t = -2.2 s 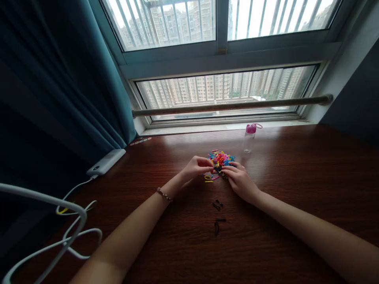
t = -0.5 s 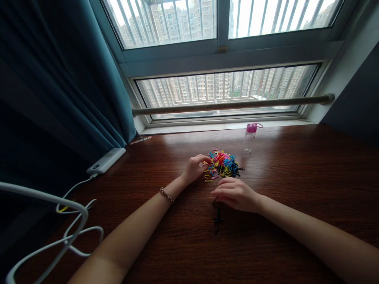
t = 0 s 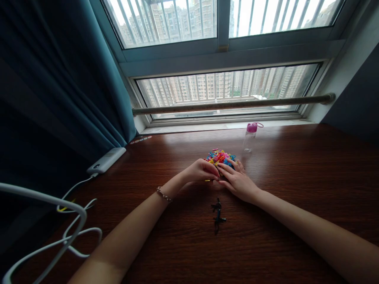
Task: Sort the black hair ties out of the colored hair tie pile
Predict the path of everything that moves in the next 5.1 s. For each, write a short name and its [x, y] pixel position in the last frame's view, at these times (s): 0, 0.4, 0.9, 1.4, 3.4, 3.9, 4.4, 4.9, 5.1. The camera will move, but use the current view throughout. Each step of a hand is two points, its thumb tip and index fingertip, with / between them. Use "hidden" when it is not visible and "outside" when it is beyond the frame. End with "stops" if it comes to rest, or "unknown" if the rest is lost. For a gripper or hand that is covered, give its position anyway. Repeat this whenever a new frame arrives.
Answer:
left hand: [219, 180]/[220, 178] [217, 192]/[220, 191] [217, 176]/[221, 176] [214, 174]/[217, 174] [227, 199]/[228, 198] [215, 171]/[221, 168] [207, 162]/[209, 156] [212, 169]/[220, 166] [211, 166]/[217, 164]
right hand: [220, 181]/[216, 169] [233, 164]/[225, 163] [225, 198]/[220, 201] [227, 173]/[223, 175] unknown

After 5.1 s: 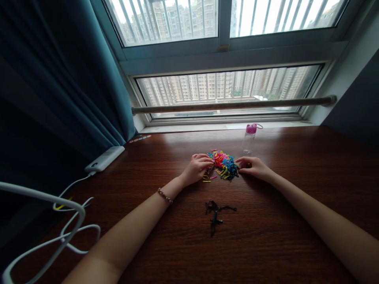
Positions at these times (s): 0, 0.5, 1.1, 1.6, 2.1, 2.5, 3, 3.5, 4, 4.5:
black hair tie: hidden hidden [219, 179] [219, 191] stops
black hair tie: hidden hidden hidden hidden [239, 163] [229, 184] [194, 222] stops
black hair tie: hidden hidden hidden hidden hidden hidden hidden hidden [235, 165] [224, 234]
left hand: [209, 167]/[216, 165] [208, 162]/[208, 161] [220, 178]/[221, 178] [216, 172]/[220, 171] [212, 170]/[218, 167] [210, 163]/[209, 161] [223, 190]/[225, 190] [222, 183]/[227, 181] [219, 179]/[221, 179] [221, 177]/[221, 179]
right hand: [239, 171]/[235, 164] [231, 170]/[229, 169] [236, 165]/[237, 169] [237, 176]/[239, 175] [241, 165]/[241, 165] [232, 185]/[230, 184] [235, 166]/[239, 168] [236, 172]/[237, 168] [236, 168]/[234, 161] [227, 199]/[223, 194]

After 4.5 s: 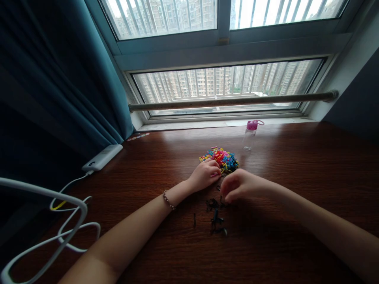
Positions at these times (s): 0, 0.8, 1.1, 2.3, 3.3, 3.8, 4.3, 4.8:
black hair tie: [225, 232] [228, 248] stops
left hand: [221, 175]/[221, 177] [219, 173]/[224, 172] [216, 171]/[221, 165] [214, 173]/[221, 169] [212, 168]/[217, 163] [211, 162]/[213, 161] [223, 191]/[225, 188] [220, 176]/[226, 172]
right hand: [228, 197]/[224, 192] [237, 170]/[238, 172] [234, 170]/[236, 167] [237, 168]/[238, 171] [233, 173]/[236, 174] [231, 172]/[231, 172] [236, 169]/[235, 170] [232, 176]/[232, 177]

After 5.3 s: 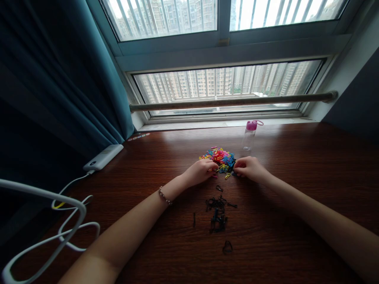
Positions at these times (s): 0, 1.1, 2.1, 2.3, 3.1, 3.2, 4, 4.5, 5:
left hand: [216, 173]/[219, 170] [217, 172]/[217, 172] [215, 169]/[215, 169] [215, 169]/[215, 169] [218, 171]/[218, 170] [218, 175]/[219, 174] [215, 201]/[222, 200] [221, 175]/[229, 165] [212, 165]/[216, 161]
right hand: [235, 169]/[234, 171] [233, 192]/[232, 194] [231, 170]/[232, 169] [231, 165]/[232, 167] [230, 166]/[230, 167] [223, 182]/[227, 182] [225, 193]/[226, 193] [234, 158]/[233, 160] [239, 158]/[235, 158]

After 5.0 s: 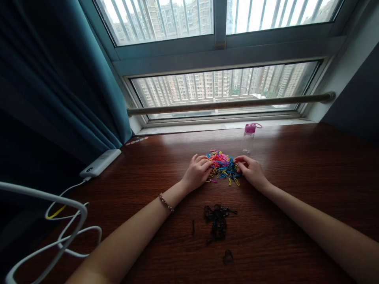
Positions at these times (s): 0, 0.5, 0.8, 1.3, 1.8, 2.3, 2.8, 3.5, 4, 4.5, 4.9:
left hand: [211, 170]/[215, 165] [207, 171]/[215, 166] [207, 171]/[215, 164] [209, 174]/[219, 168] [209, 170]/[212, 166] [212, 173]/[214, 173] [212, 171]/[214, 171] [213, 171]/[214, 173] [208, 166]/[209, 166] [209, 166]/[210, 164] [215, 172]/[217, 171]
right hand: [238, 162]/[235, 161] [239, 163]/[234, 163] [238, 164]/[234, 164] [238, 165]/[234, 165] [238, 164]/[234, 165] [238, 164]/[235, 164] [236, 168]/[235, 163] [237, 163]/[235, 164] [239, 163]/[235, 162] [237, 164]/[237, 165] [237, 167]/[239, 168]

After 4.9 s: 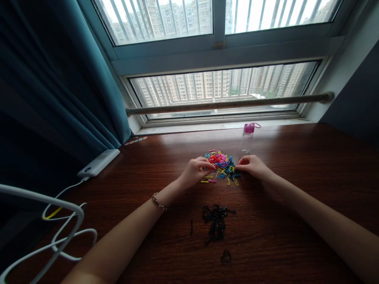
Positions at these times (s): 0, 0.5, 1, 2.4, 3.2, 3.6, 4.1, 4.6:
black hair tie: hidden hidden hidden [205, 165] [215, 185] [224, 196] stops
left hand: [214, 172]/[216, 171] [218, 179]/[217, 181] [202, 158]/[202, 161] [204, 163]/[204, 164] [215, 184]/[216, 186] [213, 176]/[213, 183] [209, 169]/[210, 167] [209, 171]/[209, 171]
right hand: [236, 167]/[239, 168] [239, 171]/[239, 168] [235, 171]/[236, 167] [236, 165]/[234, 163] [239, 165]/[231, 165] [239, 161]/[236, 160] [233, 164]/[233, 163] [230, 167]/[228, 168]

